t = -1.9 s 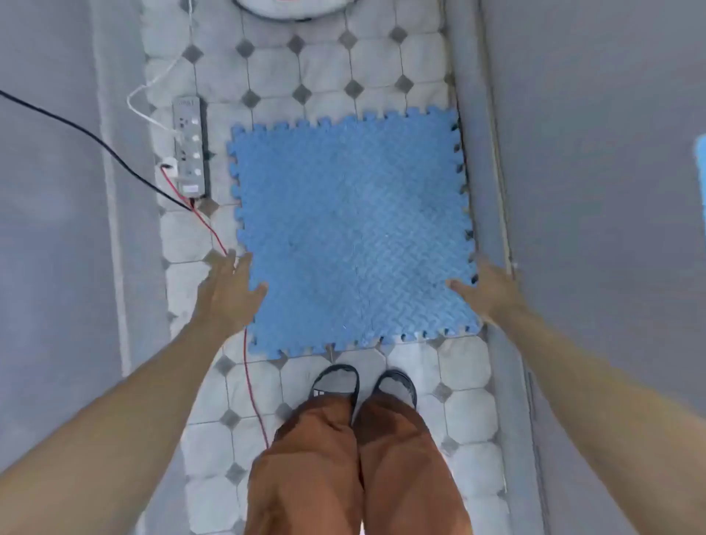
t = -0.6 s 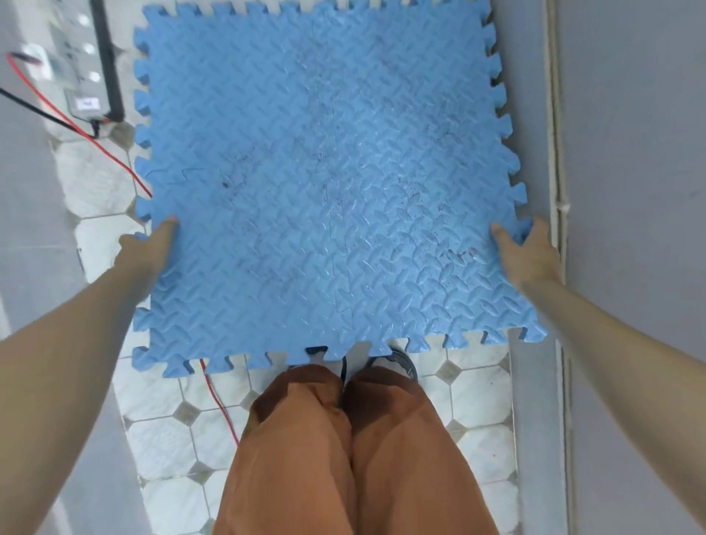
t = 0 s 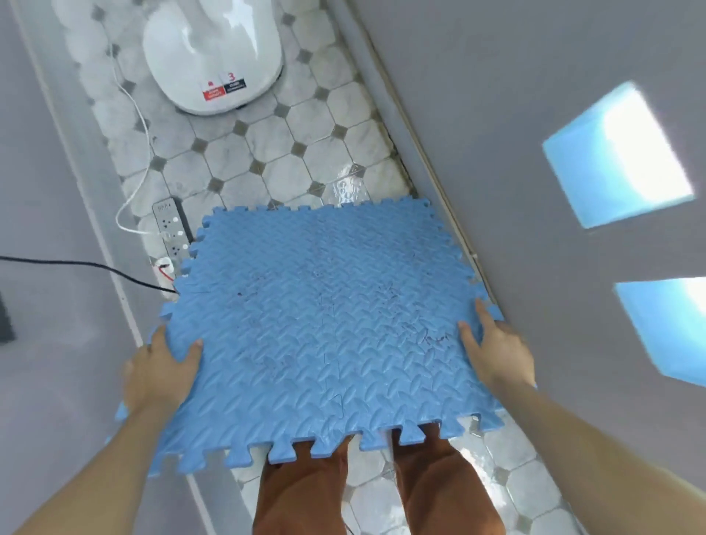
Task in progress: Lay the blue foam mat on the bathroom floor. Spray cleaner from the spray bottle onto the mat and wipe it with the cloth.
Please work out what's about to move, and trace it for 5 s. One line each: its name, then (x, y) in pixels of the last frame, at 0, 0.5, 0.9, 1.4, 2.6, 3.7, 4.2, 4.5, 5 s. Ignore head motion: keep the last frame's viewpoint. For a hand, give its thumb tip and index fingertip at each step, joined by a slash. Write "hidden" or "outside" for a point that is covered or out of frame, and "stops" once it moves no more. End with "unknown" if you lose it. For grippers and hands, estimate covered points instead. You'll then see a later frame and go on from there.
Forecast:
blue foam mat: (329, 303) (336, 450) outside outside outside outside stops
left hand: (196, 342)/(160, 332) (140, 389)/(125, 338) outside/(428, 466) outside outside unknown
right hand: (464, 322)/(481, 298) outside outside outside outside unknown

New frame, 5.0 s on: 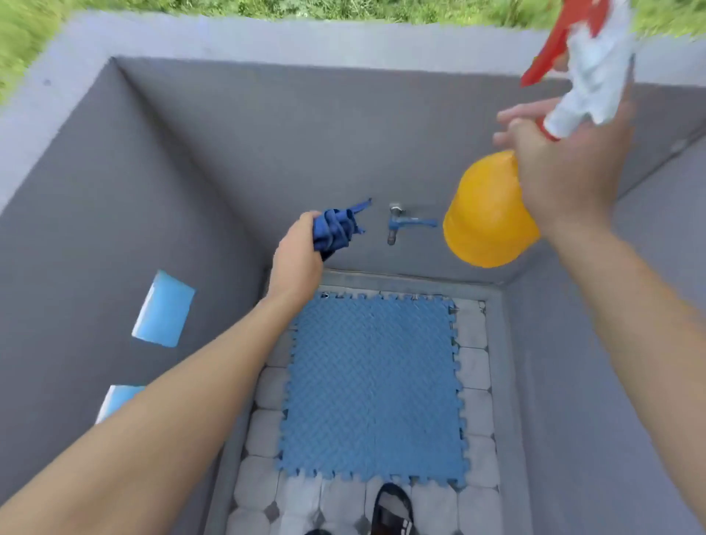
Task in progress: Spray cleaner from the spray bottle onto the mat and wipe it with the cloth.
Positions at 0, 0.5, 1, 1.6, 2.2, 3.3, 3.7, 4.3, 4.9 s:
dark blue cloth: (335, 229) (305, 391) (307, 391) (307, 389) (306, 395) (306, 379) (308, 379) (302, 384) (326, 382)
orange spray bottle: (521, 171) (393, 409) (378, 421) (373, 444) (392, 448) (424, 446) (409, 463) (383, 496) (433, 502)
left hand: (311, 246)/(327, 234) (290, 407)/(298, 383) (318, 401)/(319, 378) (314, 407)/(312, 383) (316, 406)/(309, 385) (319, 390)/(313, 369) (315, 392)/(314, 371) (308, 397)/(309, 375) (338, 392)/(336, 371)
right hand: (527, 126)/(545, 89) (395, 369)/(392, 376) (372, 388)/(372, 384) (351, 395)/(359, 399) (379, 396)/(388, 403) (426, 390)/(431, 401) (393, 408)/(405, 417) (354, 468)/(364, 471) (427, 468)/(431, 470)

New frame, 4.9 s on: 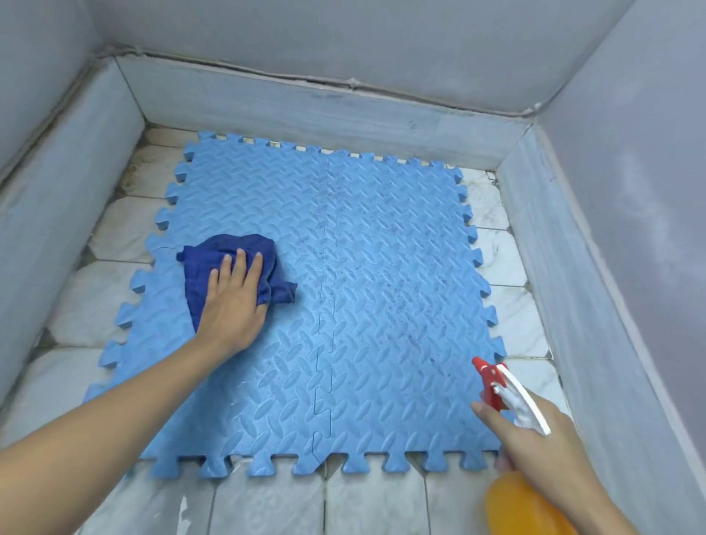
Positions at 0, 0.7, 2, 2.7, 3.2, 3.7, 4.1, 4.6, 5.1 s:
dark blue cloth: (232, 276) (275, 275) (280, 293) (280, 293) (280, 293) (280, 293) (282, 285) (202, 216) (233, 185)
orange spray bottle: (524, 480) (551, 476) outside outside outside outside outside hidden hidden
left hand: (259, 293)/(254, 250) (293, 310)/(299, 268) (410, 346)/(423, 297) (454, 400)/(480, 355) (413, 368)/(434, 318) (327, 280)/(322, 230) (322, 287)/(303, 253) (245, 212)/(220, 194) (274, 192)/(255, 169)
right hand: (474, 406)/(483, 410) (520, 367)/(527, 379) (564, 406)/(561, 431) outside outside (552, 239)/(605, 211) (377, 240)/(390, 214) (362, 265)/(370, 239) (366, 264)/(370, 235)

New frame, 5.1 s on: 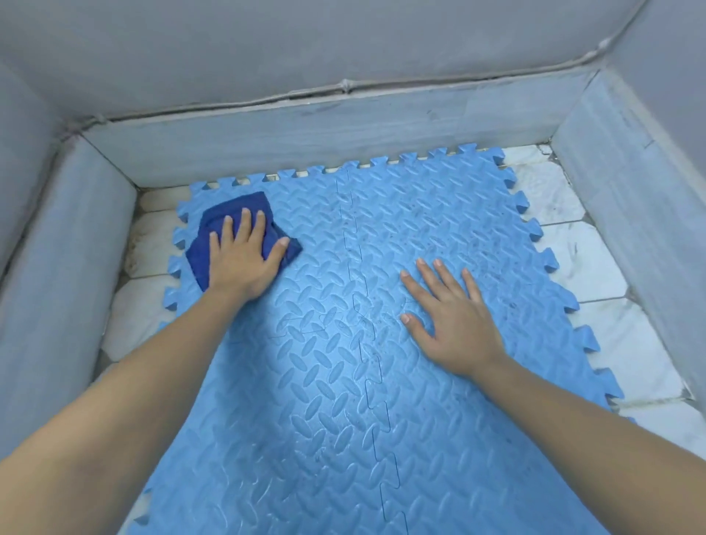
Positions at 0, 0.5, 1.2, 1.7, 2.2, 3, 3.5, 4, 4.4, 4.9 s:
dark blue cloth: (238, 238) (210, 269) (270, 256) (336, 208) (391, 178) (314, 429) outside (125, 473) (290, 523) (463, 461)
left hand: (282, 241)/(257, 217) (247, 265)/(223, 239) (310, 259)/(286, 229) (371, 218)/(359, 190) (418, 178)/(414, 155) (327, 480)/(344, 428) outside/(316, 513) (188, 455)/(192, 412) outside/(358, 493) (506, 522)/(531, 483)
right hand: (407, 312)/(406, 271) (401, 339)/(397, 299) (464, 332)/(458, 299) (480, 319)/(496, 289) (486, 322)/(500, 288) (488, 322)/(505, 289) (367, 438)/(381, 381) (489, 426)/(496, 372) (537, 422)/(532, 376) (600, 444)/(589, 393)

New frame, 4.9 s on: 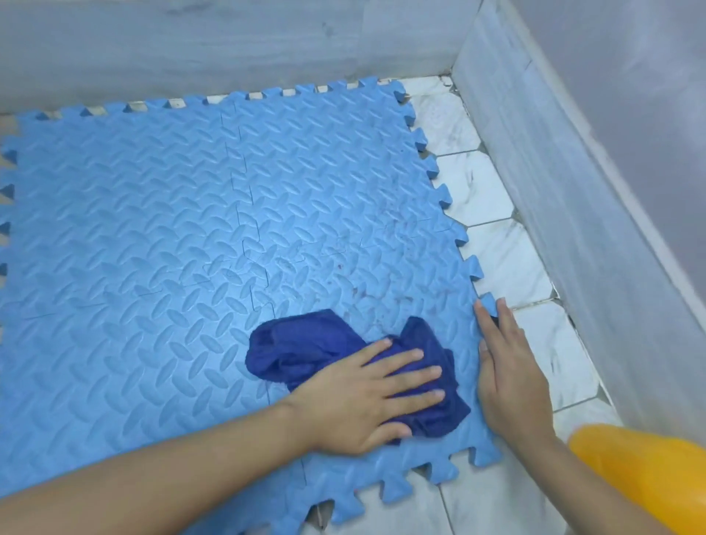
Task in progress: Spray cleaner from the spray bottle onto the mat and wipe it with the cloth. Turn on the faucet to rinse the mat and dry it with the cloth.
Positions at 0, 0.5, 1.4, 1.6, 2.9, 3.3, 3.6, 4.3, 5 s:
dark blue cloth: (362, 373) (428, 221) (531, 295) (501, 311) hidden hidden hidden hidden hidden
left hand: (407, 423)/(431, 386) (387, 310)/(409, 281) (431, 316)/(442, 280) (448, 330)/(457, 291) (165, 270)/(157, 209) unknown
right hand: (487, 344)/(479, 303) (490, 344)/(483, 305) (500, 337)/(484, 300) (501, 336)/(484, 299) (326, 267)/(334, 211) unknown

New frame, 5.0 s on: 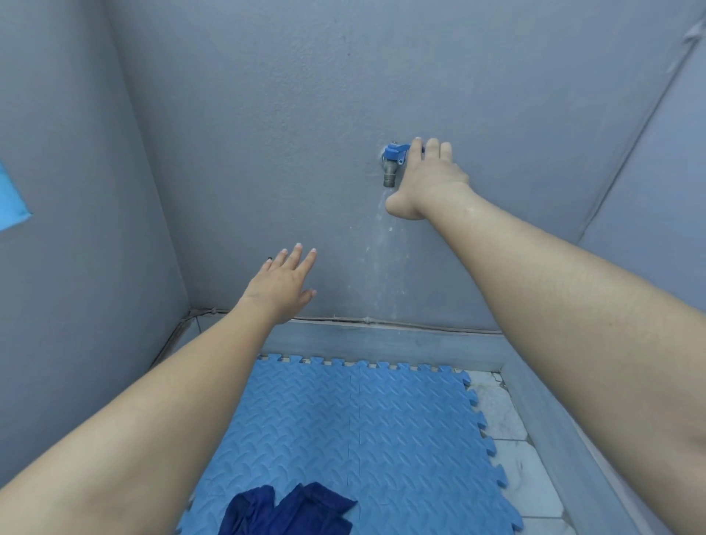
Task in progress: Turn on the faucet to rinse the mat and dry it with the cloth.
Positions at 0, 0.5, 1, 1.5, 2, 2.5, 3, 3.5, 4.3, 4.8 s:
dark blue cloth: (289, 513) (289, 513) (287, 513) (272, 395) (341, 376) (284, 385) (335, 396) (371, 407) (449, 382) (381, 455)
left hand: (315, 286)/(313, 246) (298, 299)/(300, 257) outside/(334, 526) (276, 386)/(249, 372) (356, 402)/(351, 375) (275, 427)/(268, 391) (343, 435)/(341, 404) (362, 451)/(363, 424) (448, 396)/(447, 379) (356, 497)/(358, 465)
right hand: (399, 198)/(424, 135) (419, 205)/(423, 138) (401, 396)/(412, 363) (427, 465)/(436, 436) (427, 465)/(436, 438) (427, 464)/(436, 436) (427, 465)/(437, 438) (427, 464)/(436, 436) (484, 485)/(492, 463) (492, 491)/(495, 464)

